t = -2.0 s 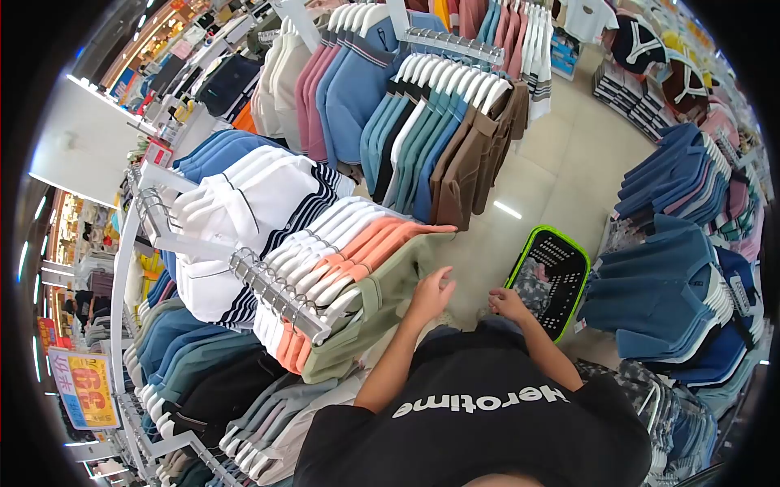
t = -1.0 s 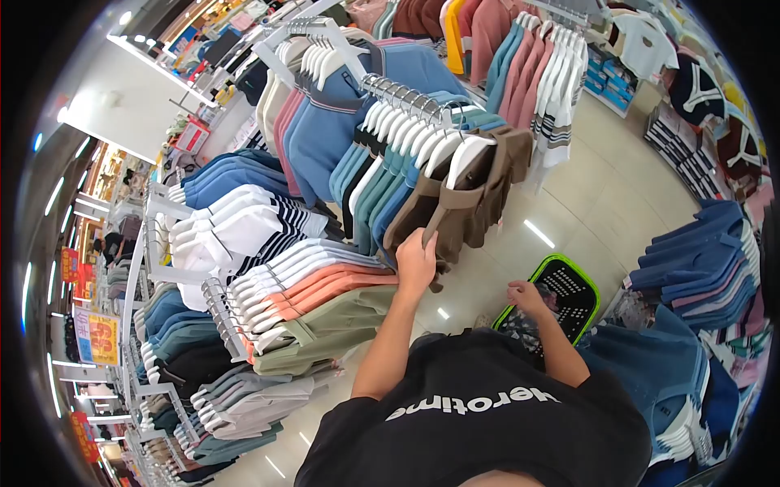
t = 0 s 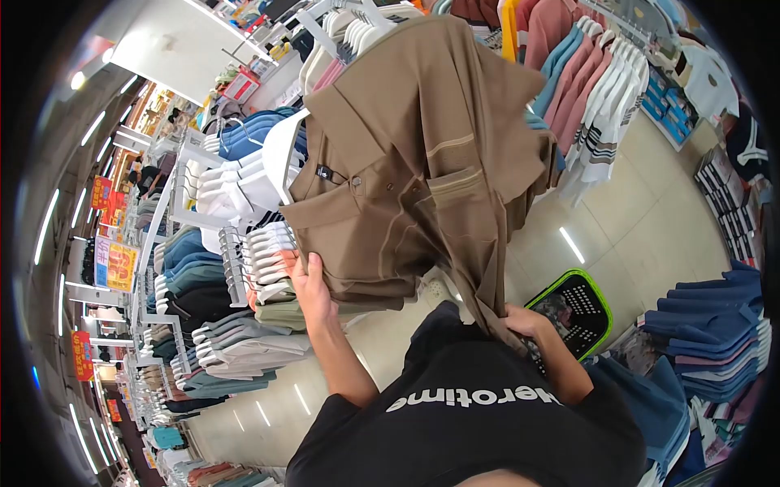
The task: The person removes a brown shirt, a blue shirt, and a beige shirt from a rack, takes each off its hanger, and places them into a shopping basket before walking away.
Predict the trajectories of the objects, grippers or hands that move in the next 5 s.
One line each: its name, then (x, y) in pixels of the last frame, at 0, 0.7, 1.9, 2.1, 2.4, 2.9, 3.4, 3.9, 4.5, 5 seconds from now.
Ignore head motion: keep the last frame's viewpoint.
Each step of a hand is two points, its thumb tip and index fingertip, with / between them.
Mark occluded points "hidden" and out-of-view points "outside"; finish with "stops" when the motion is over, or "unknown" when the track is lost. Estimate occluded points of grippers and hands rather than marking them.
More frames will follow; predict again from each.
brown polo shirt: (427, 183) (478, 207) (509, 262) (511, 261) (502, 299) (469, 290) (490, 280) (478, 278) (487, 279) (479, 280)
white plastic hanger: (280, 146) (408, 129) (524, 201) (526, 197) (551, 272) (517, 295) (536, 272) (537, 283) (551, 280) hidden
left hand: (315, 251)/(322, 240) (389, 237)/(394, 239) (454, 262)/(452, 261) (450, 261)/(447, 258) (471, 283)/(469, 279) (434, 241)/(434, 249) (455, 280)/(448, 263) (428, 246)/(434, 244) (419, 260)/(432, 249) (438, 245)/(446, 239)
right hand: (494, 325)/(486, 320) (588, 251)/(562, 247) (554, 261)/(559, 267) (590, 249)/(609, 238) (557, 267)/(557, 263) (517, 299)/(518, 296) (547, 275)/(542, 273) (545, 283)/(543, 287) (557, 279)/(557, 284) (499, 312)/(498, 305)

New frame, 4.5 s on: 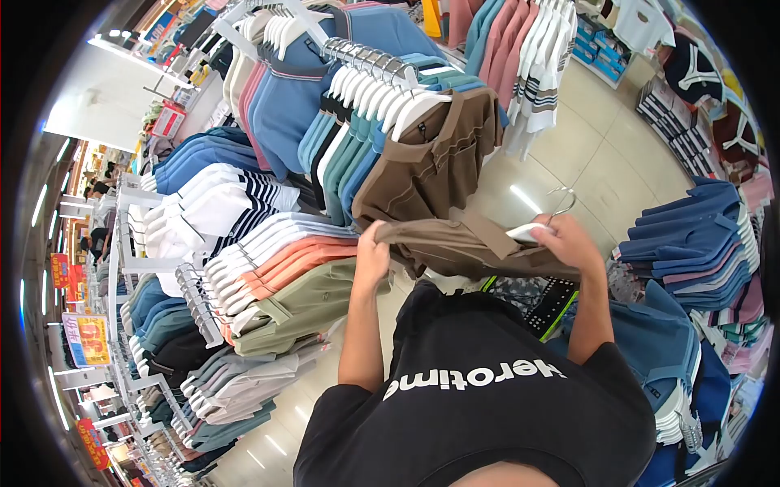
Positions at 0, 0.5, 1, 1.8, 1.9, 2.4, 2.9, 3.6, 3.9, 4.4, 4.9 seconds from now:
brown polo shirt: (457, 250) (446, 253) (468, 245) (479, 255) (475, 254) (493, 251) (519, 228) (501, 280) (495, 276) (462, 245) (474, 230)
white plastic hanger: (528, 231) hidden hidden hidden (414, 237) (375, 244) (417, 189) (423, 132) (417, 128) stops
left hand: (386, 245)/(396, 231) (404, 222)/(412, 214) (500, 301)/(514, 285) (448, 206)/(447, 200) (486, 220)/(487, 214) (442, 221)/(434, 213) (388, 214)/(382, 215) (400, 166)/(392, 159) (419, 208)/(416, 200) (462, 251)/(466, 223) (456, 217)/(455, 212)
right hand: (534, 228)/(535, 233) (480, 278)/(477, 271) (474, 244)/(470, 226) (481, 248)/(478, 224) (472, 241)/(469, 217) (482, 236)/(469, 203) (500, 228)/(514, 180) (486, 283)/(479, 267) (496, 271)/(496, 265) (468, 251)/(469, 245) (494, 231)/(496, 193)

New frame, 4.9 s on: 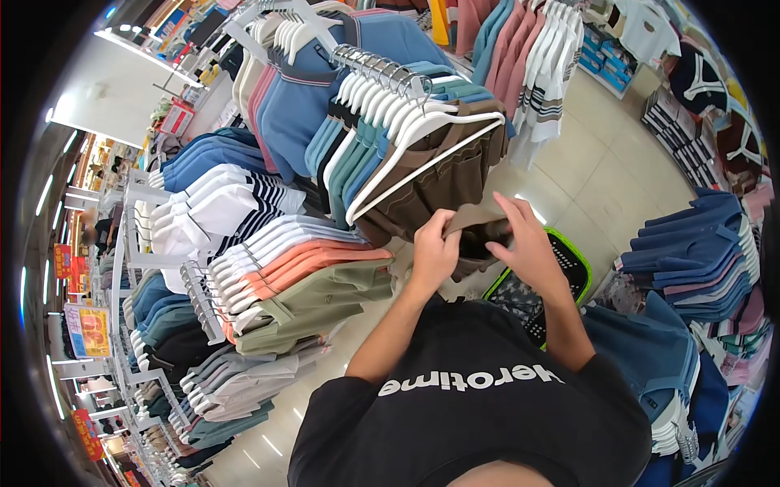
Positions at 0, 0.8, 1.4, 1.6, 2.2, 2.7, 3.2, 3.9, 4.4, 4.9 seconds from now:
brown polo shirt: (475, 237) (475, 229) (488, 226) (501, 235) (482, 218) (491, 214) (478, 220) (474, 242) (472, 246) (450, 282)
left hand: (458, 225)/(457, 219) (428, 230)/(430, 226) (447, 228)/(441, 223) (445, 249)/(443, 241) (426, 213)/(417, 214) (426, 196)/(429, 205) (516, 249)/(501, 198) (466, 266)/(472, 245) (425, 260)/(434, 238) (417, 227)/(445, 236)
right hand: (495, 239)/(497, 202) (527, 202)/(525, 195) (538, 212)/(535, 193) (575, 240)/(561, 219) (553, 181)/(549, 185) (567, 181)/(561, 188) (501, 213)/(492, 220) (484, 251)/(472, 244) (535, 261)/(535, 248) (437, 336)/(444, 306)

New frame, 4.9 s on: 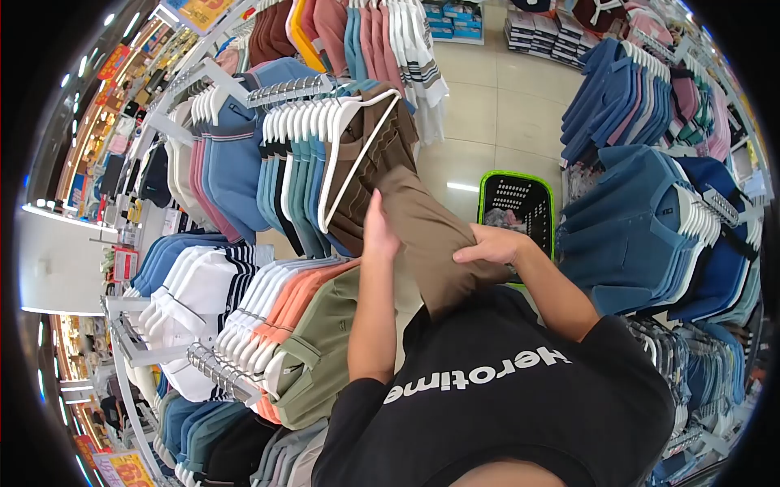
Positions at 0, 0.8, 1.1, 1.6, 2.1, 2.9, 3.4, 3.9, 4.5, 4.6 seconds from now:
brown polo shirt: (436, 243) (471, 262) (473, 266) (505, 256) (508, 250) (512, 240) (512, 240) (512, 240) (497, 242) (499, 237)
black and green shopping basket: (516, 222) (516, 222) (516, 222) (516, 222) (516, 222) (511, 223) (540, 185) (534, 201) (523, 211) (525, 205)
left hand: (380, 190)/(407, 188) (449, 212)/(456, 215) (459, 220)/(465, 230) (513, 222)/(512, 228) (505, 244)/(500, 248) (493, 270)/(492, 276) (479, 224)/(482, 238) (489, 240)/(490, 243) (454, 258)/(449, 259) (452, 259)/(447, 260)
right hand: (455, 260)/(443, 242) (483, 258)/(472, 239) (501, 248)/(488, 246) (531, 225)/(528, 226) (531, 251)/(533, 253) (550, 236)/(555, 238) (597, 195)/(583, 203) (594, 259)/(590, 258) (548, 307)/(549, 308) (548, 303)/(549, 303)

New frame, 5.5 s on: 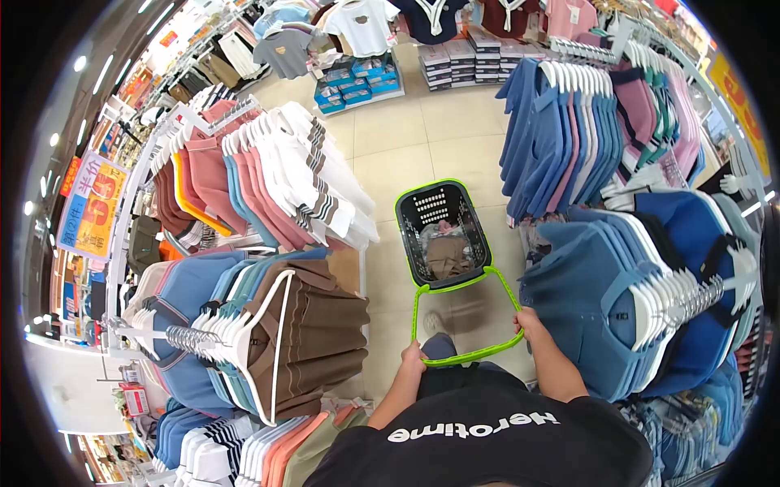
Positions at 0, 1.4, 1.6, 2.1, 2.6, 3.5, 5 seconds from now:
brown polo shirt: (446, 256) (389, 186) (376, 179) (360, 165) (338, 159) (296, 178) (251, 233)
black and green shopping basket: (442, 235) (364, 140) (354, 131) (335, 116) (305, 117) (260, 139) (208, 207)
left hand: (416, 338)/(421, 342) (378, 211)/(384, 215) (371, 190)/(374, 192) (364, 167)/(371, 168) (339, 153)/(341, 154) (302, 143)/(307, 143) (250, 177)/(253, 174)
right hand: (514, 314)/(513, 314) (451, 163)/(451, 163) (437, 143)/(437, 143) (404, 99)/(404, 101) (368, 90)/(367, 93) (307, 95)/(307, 98) (229, 148)/(229, 151)

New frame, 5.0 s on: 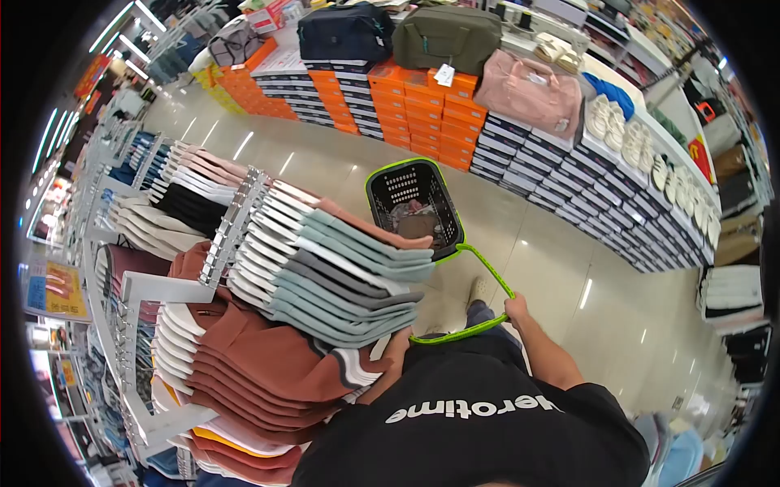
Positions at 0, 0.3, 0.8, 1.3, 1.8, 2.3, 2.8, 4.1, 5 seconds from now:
brown polo shirt: (417, 229) (419, 210) (411, 187) (375, 160) (344, 152) (319, 129) (285, 136) (237, 132) (217, 146)
black and green shopping basket: (414, 209) (412, 189) (403, 169) (366, 146) (330, 143) (305, 124) (274, 130) (229, 130) (210, 143)
left hand: (405, 321)/(410, 327) (425, 290)/(430, 299) (433, 257)/(439, 263) (411, 221)/(416, 231) (389, 199)/(397, 204) (359, 173)/(364, 173) (323, 174)/(330, 178) (254, 144)/(259, 146) (233, 154)/(235, 164)
right hand: (508, 301)/(505, 296) (519, 254)/(514, 249) (515, 204)/(511, 203) (480, 159)/(475, 158) (434, 127)/(430, 128) (389, 107)/(391, 109) (354, 106)/(356, 108) (290, 104)/(288, 106) (261, 110)/(264, 108)

